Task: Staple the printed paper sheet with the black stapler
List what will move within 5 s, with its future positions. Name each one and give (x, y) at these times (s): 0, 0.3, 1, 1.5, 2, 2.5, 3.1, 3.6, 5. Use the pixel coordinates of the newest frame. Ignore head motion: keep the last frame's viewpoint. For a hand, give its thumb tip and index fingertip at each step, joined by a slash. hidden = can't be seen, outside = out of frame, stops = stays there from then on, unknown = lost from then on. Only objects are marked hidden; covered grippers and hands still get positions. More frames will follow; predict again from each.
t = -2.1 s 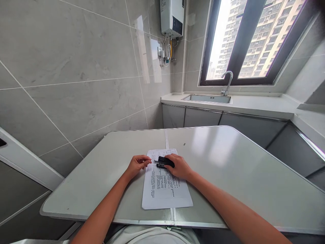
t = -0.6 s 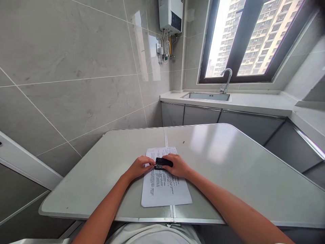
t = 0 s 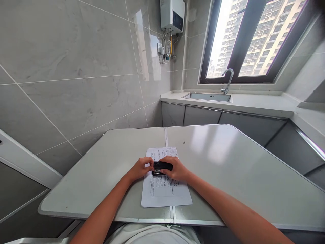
black stapler with orange button: (162, 167) (165, 157) (182, 157) (179, 155) (177, 156) (177, 156) (175, 157) (177, 156) (159, 168)
printed white paper sheet: (165, 179) (165, 179) (164, 175) (165, 178) (165, 179) (165, 179) (165, 178) (165, 178) (191, 175)
left hand: (153, 168)/(153, 168) (153, 161)/(154, 159) (153, 168)/(156, 162) (154, 170)/(157, 164) (155, 171)/(156, 165) (155, 171)/(156, 165) (155, 170)/(157, 165) (155, 170)/(156, 164) (147, 160)/(151, 161)
right hand: (161, 171)/(158, 164) (165, 158)/(164, 153) (181, 160)/(176, 156) (177, 159)/(170, 151) (174, 157)/(168, 153) (174, 157)/(168, 153) (174, 158)/(169, 158) (179, 159)/(173, 155) (162, 173)/(163, 170)

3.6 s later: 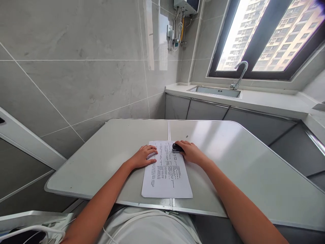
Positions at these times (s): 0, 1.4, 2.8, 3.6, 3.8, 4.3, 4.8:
black stapler with orange button: (179, 148) (160, 159) (186, 159) stops
printed white paper sheet: (166, 169) (191, 168) stops
left hand: (156, 161)/(158, 155) (149, 150)/(153, 151) (145, 151)/(149, 152) stops
right hand: (181, 152)/(175, 147) (163, 164)/(164, 161) (198, 141)/(199, 145) (198, 140)/(199, 144) (198, 140)/(199, 144) (199, 135)/(197, 138) (195, 137)/(192, 136)

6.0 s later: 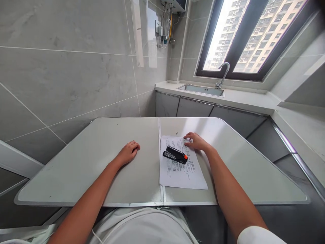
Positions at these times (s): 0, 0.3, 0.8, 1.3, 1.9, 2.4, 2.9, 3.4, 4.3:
printed white paper sheet: (180, 163) (180, 164) (180, 164) (180, 164) (180, 164) (180, 164) (180, 164) (172, 165) (144, 166)
left hand: (136, 149)/(139, 150) (136, 149)/(139, 150) (137, 149)/(140, 150) (137, 149)/(140, 150) (137, 149)/(140, 150) (137, 149)/(140, 150) (136, 150)/(140, 150) (136, 150)/(140, 151) (131, 147)/(134, 146)
right hand: (185, 144)/(183, 139) (185, 144)/(183, 139) (188, 154)/(185, 147) (189, 155)/(186, 149) (191, 165)/(187, 157) (194, 180)/(188, 169) (181, 138)/(179, 134) (167, 139)/(168, 133) (139, 140)/(140, 134)

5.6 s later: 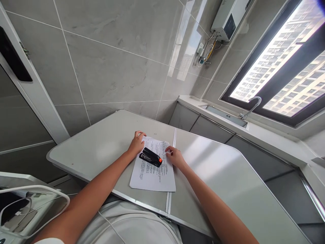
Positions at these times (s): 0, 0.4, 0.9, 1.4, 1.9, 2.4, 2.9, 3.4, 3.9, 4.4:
black stapler with orange button: (151, 157) (151, 157) (151, 157) (168, 159) (168, 157) (170, 157) (170, 157) (170, 156) stops
printed white paper sheet: (154, 166) (157, 167) (167, 168) (171, 168) stops
left hand: (142, 142)/(146, 137) (143, 141)/(149, 141) (150, 152)/(157, 153) (156, 159)/(158, 154) (157, 157)/(158, 155) (157, 158)/(158, 155) (158, 159)/(158, 156) (157, 159)/(157, 155) (161, 158)/(162, 147) (159, 150)/(163, 147)
right hand: (168, 154)/(166, 152) (172, 161)/(169, 161) (180, 164)/(180, 164) (171, 162)/(171, 157) (170, 162)/(169, 156) (173, 159)/(170, 152) (183, 153)/(187, 164) (180, 156)/(187, 165) (168, 159)/(167, 153) (171, 160)/(164, 158)

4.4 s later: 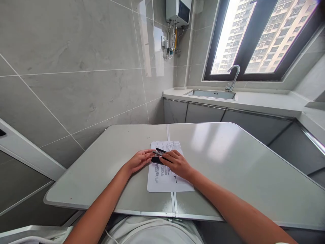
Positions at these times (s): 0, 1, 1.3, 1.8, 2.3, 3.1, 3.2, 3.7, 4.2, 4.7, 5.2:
left hand: (152, 155)/(156, 151) (148, 152)/(150, 149) (149, 151)/(149, 149) (156, 170)/(156, 163) (155, 167)/(156, 161) (148, 150)/(147, 153) (145, 149)/(146, 151) (148, 142)/(151, 139) (147, 146)/(149, 145) (153, 153)/(152, 152) (156, 158)/(158, 157)
right hand: (166, 161)/(159, 162) (169, 157)/(167, 153) (165, 160)/(166, 154) (158, 174)/(152, 175) (163, 165)/(156, 166) (187, 146)/(183, 146) (186, 145)/(183, 144) (193, 143)/(188, 140) (189, 146)/(185, 141) (192, 143)/(186, 142) (175, 152)/(169, 155)

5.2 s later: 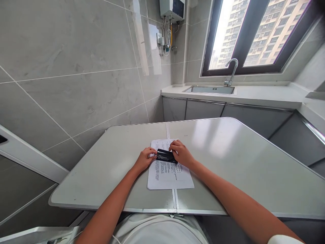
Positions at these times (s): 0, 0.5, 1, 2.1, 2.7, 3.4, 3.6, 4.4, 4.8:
right hand: (175, 150)/(169, 153) (175, 150)/(169, 153) (175, 150)/(169, 153) (166, 158)/(162, 153) stops

